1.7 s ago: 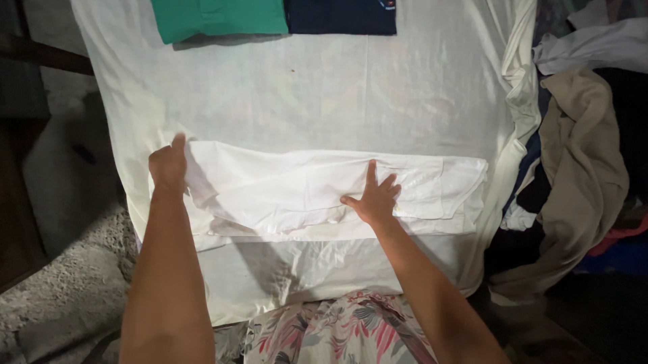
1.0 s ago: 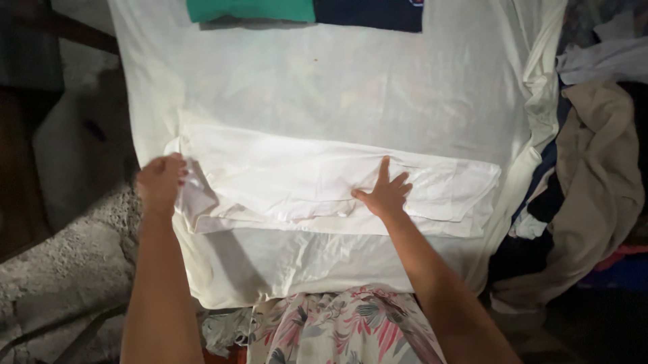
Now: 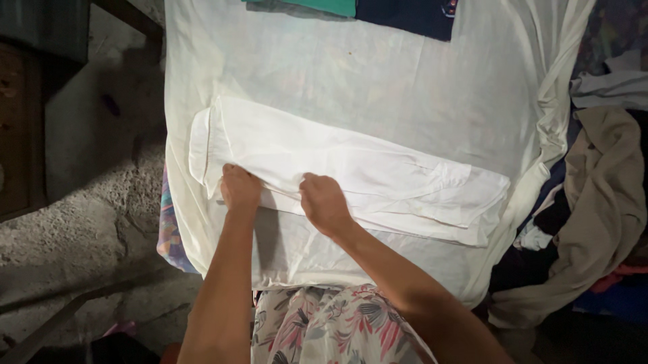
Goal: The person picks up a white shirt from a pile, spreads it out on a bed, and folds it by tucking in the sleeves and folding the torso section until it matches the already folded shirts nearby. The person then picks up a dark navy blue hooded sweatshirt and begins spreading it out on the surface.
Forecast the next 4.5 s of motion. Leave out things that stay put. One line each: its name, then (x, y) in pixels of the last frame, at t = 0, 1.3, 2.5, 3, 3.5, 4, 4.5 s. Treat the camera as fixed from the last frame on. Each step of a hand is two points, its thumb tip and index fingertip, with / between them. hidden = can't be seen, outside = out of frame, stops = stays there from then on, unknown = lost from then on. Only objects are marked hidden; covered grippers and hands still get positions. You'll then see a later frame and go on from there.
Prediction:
white button-down shirt: (344, 177) (358, 168) (358, 168) (358, 168) (362, 168) (374, 169) (374, 173)
left hand: (252, 171)/(246, 173) (337, 174)/(310, 136) (404, 179)/(391, 144) (373, 155)/(339, 132) (480, 229)/(458, 187) (472, 223)/(498, 203) (492, 234)/(506, 208)
right hand: (302, 195)/(302, 190) (415, 194)/(435, 173) (433, 181)/(461, 164) (492, 212)/(514, 197) (489, 222)/(501, 227) (499, 217)/(496, 221) (485, 211)/(471, 205)

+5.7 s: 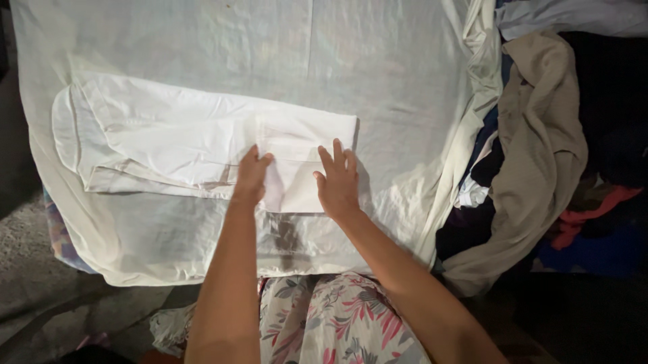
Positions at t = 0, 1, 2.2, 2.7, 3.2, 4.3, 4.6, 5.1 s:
white button-down shirt: (208, 144) (202, 141) (200, 151) (182, 151) (180, 155) (176, 150) (196, 102) (299, 127)
left hand: (271, 155)/(266, 145) (240, 124)/(236, 122) (336, 186)/(306, 143) (235, 166)/(222, 127) (112, 167)/(117, 146) (110, 136)/(119, 141) (95, 50)/(178, 71) (255, 131)/(259, 115)
right hand: (315, 176)/(320, 149) (313, 174)/(334, 131) (324, 160)/(333, 168) (317, 152)/(310, 158) (283, 158)/(279, 164) (202, 150)/(211, 132) (242, 144)/(219, 101) (311, 190)/(284, 174)

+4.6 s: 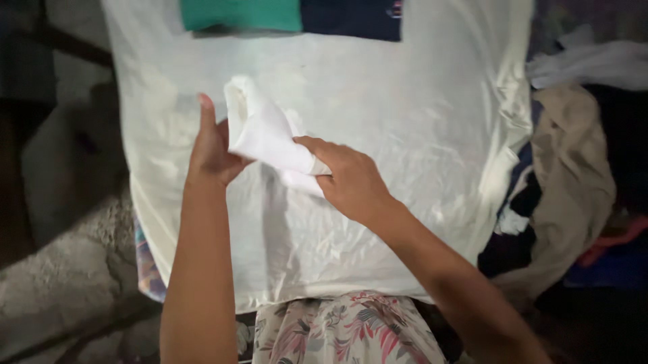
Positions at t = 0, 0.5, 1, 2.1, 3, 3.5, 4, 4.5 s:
white button-down shirt: (271, 136) (339, 154) (336, 158) (333, 156) (333, 156) (333, 156) (337, 161) (405, 97)
left hand: (202, 97)/(255, 110) (304, 158)/(306, 143) (305, 202)/(301, 201) (350, 199)/(317, 148) (317, 139)/(285, 117) (328, 189)/(298, 166) (309, 188)/(298, 174) (359, 126)/(357, 95)
right hand: (320, 175)/(303, 139) (359, 213)/(336, 198) (391, 191)/(395, 187) (349, 175)/(363, 131) (370, 108)/(389, 87) (369, 160)/(387, 140) (373, 174)/(369, 166) (437, 123)/(433, 106)

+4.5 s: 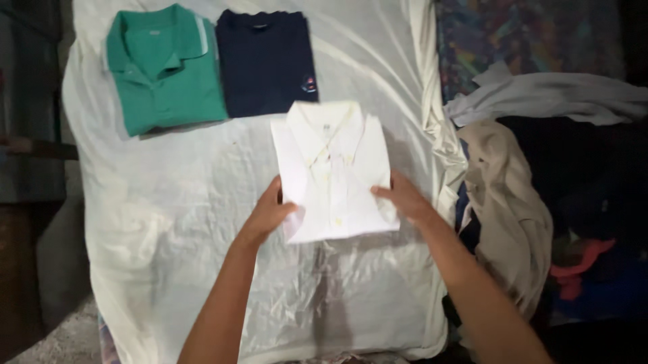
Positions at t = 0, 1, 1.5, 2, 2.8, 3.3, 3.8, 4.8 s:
white button-down shirt: (334, 174) (373, 49) (365, 50) (363, 49) (385, 49) stops
navy hooded sweatshirt: (602, 205) (602, 205) (602, 205) (602, 205) (602, 205) (602, 205) (637, 201) (629, 210)
left hand: (295, 206)/(293, 177) (328, 83)/(328, 54) (325, 95)/(317, 85) (320, 104)/(314, 100) (327, 243)/(327, 225) (376, 256)/(368, 241) (467, 254)/(458, 232) (571, 210)/(555, 207)
right hand: (372, 190)/(370, 173) (405, 72)/(403, 59) (396, 92)/(401, 99) (392, 116)/(401, 122) (392, 240)/(397, 218) (444, 244)/(446, 232) (568, 221)/(599, 210) (548, 243)/(566, 223)

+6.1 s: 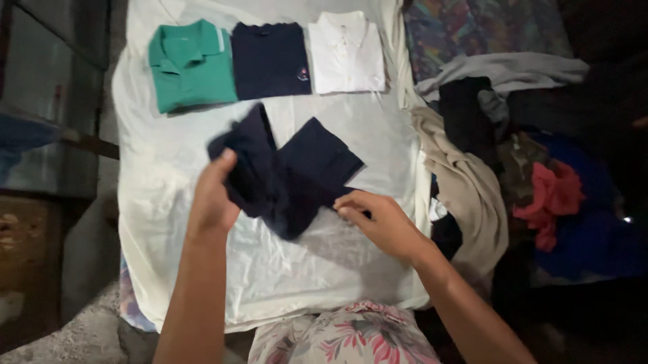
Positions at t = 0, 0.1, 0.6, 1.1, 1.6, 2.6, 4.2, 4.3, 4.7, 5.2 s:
navy hooded sweatshirt: (286, 177) (290, 182) (307, 194) (288, 201) (290, 190) (289, 93) (279, 135) (287, 152) (285, 142) (271, 103)
left hand: (224, 152)/(242, 142) (235, 168)/(251, 156) (276, 216)/(283, 207) (198, 185)/(217, 181) (213, 184)/(231, 181) (83, 146)/(55, 103) (156, 157)/(160, 154) (181, 198)/(187, 186) (178, 156)/(194, 155) (91, 103)/(107, 94)
right hand: (341, 216)/(337, 208) (339, 216)/(334, 204) (328, 211)/(325, 192) (313, 245)/(314, 223) (319, 196)/(312, 193) (476, 45)/(466, 31) (406, 180)/(416, 188) (399, 201)/(411, 204) (415, 158)/(421, 155) (413, 157)/(425, 138)

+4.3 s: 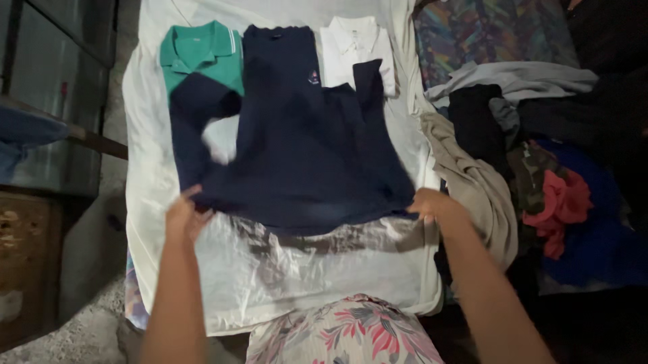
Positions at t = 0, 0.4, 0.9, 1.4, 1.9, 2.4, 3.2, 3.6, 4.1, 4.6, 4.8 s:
navy hooded sweatshirt: (296, 157) (294, 148) (284, 108) (289, 136) (285, 145) (285, 152) (284, 171) (278, 177) (291, 194) (288, 208) (282, 204)
left hand: (192, 199)/(198, 188) (192, 157)/(207, 156) (115, 102)/(129, 93) (299, 207)/(319, 231) (290, 198)/(278, 174) (304, 199)/(302, 197) (280, 230)/(281, 208) (274, 229)/(273, 208) (275, 256)/(280, 226) (253, 273)/(258, 242) (223, 247)/(224, 234)
right hand: (408, 206)/(419, 210) (425, 163)/(430, 161) (428, 160)/(441, 141) (339, 209)/(338, 199) (314, 229)/(318, 220) (311, 236)/(308, 222) (317, 214)/(316, 204) (309, 239)/(296, 242) (357, 170)/(336, 179) (353, 192)/(350, 192) (382, 170)/(373, 167)

